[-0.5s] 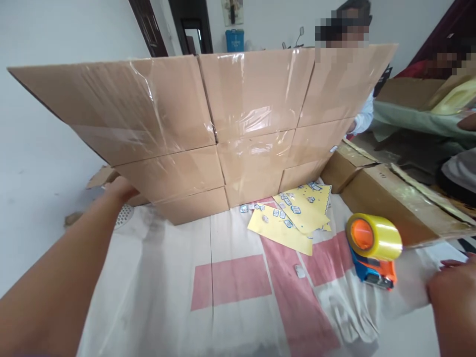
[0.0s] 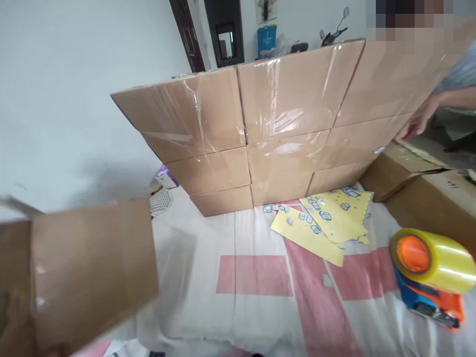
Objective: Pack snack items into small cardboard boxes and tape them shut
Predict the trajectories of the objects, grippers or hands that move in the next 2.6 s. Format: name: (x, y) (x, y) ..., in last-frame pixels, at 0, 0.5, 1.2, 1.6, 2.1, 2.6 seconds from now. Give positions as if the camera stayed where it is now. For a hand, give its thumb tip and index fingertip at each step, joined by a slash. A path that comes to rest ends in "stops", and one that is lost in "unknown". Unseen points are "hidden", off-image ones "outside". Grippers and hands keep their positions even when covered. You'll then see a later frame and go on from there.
cardboard box with torn corrugated flaps: hidden (243, 304) (242, 274) (234, 283) (224, 295) (211, 311)
purple soft packet: (165, 178) (165, 178) (165, 178) (139, 174) (111, 171) (203, 287)

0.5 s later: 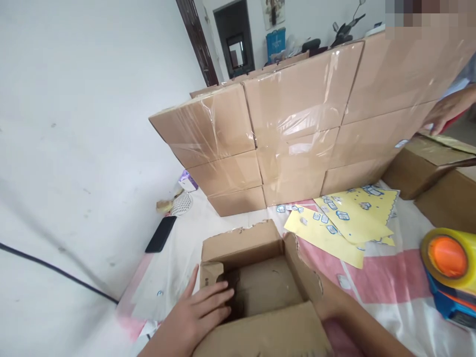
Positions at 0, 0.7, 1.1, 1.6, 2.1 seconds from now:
cardboard box with torn corrugated flaps: (257, 293) (256, 268) (249, 275) (239, 284) (228, 294)
purple soft packet: (187, 181) (187, 181) (167, 179) (146, 176) (221, 269)
left hand: (217, 332)/(233, 315) (207, 230)/(201, 226) unknown

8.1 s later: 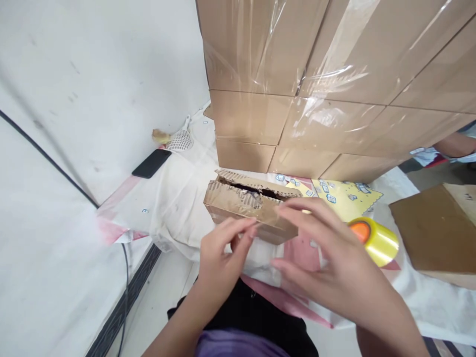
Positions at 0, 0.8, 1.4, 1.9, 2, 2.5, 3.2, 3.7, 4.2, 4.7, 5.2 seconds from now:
cardboard box with torn corrugated flaps: (251, 206) (251, 206) (255, 206) (255, 205) (255, 205) (246, 206) (240, 206) (237, 207) (235, 208) (237, 206) (234, 204)
strip of clear tape: (266, 217) (240, 204) (238, 193) (231, 198) (244, 199) stops
left hand: (252, 231)/(257, 225) (228, 229)/(211, 188) (238, 226)/(239, 206) (233, 227)/(230, 205) (220, 222)/(212, 204) (202, 205)/(201, 199) (206, 210)/(206, 209) (206, 212)/(206, 215) (208, 210)/(207, 209) (208, 210)/(209, 209) unknown
right hand: (276, 256)/(273, 222) (235, 186)/(243, 193) (235, 181)/(240, 185) (291, 167)/(296, 157) (318, 178)/(321, 173) (355, 200)/(357, 199) (390, 227)/(386, 221) (357, 194)/(364, 196) (369, 186)/(372, 191) (323, 199)/(312, 205) (305, 220)/(296, 216)

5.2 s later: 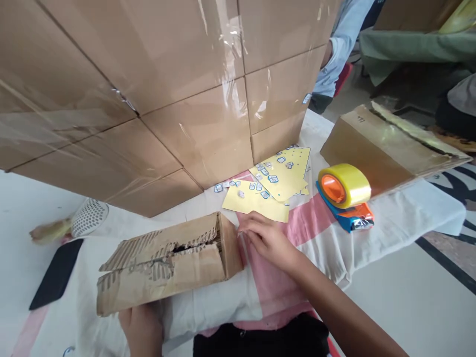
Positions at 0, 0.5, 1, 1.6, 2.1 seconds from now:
cardboard box with torn corrugated flaps: (173, 262) (163, 267) (163, 260) (160, 261) (156, 265)
right hand: (249, 230)/(237, 234) (241, 238)/(230, 237) (245, 235)/(230, 233) (238, 233)/(224, 221) (235, 239)/(220, 224)

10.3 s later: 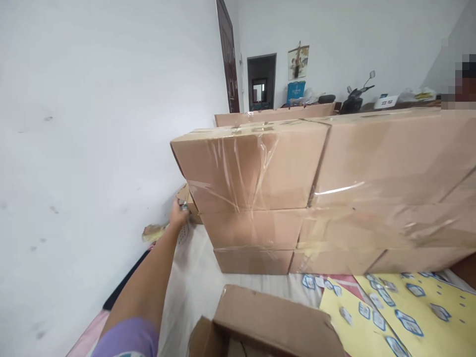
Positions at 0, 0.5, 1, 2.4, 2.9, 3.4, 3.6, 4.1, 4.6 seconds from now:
green and white snack pouch: hidden (127, 311) hidden outside outside outside hidden hidden hidden

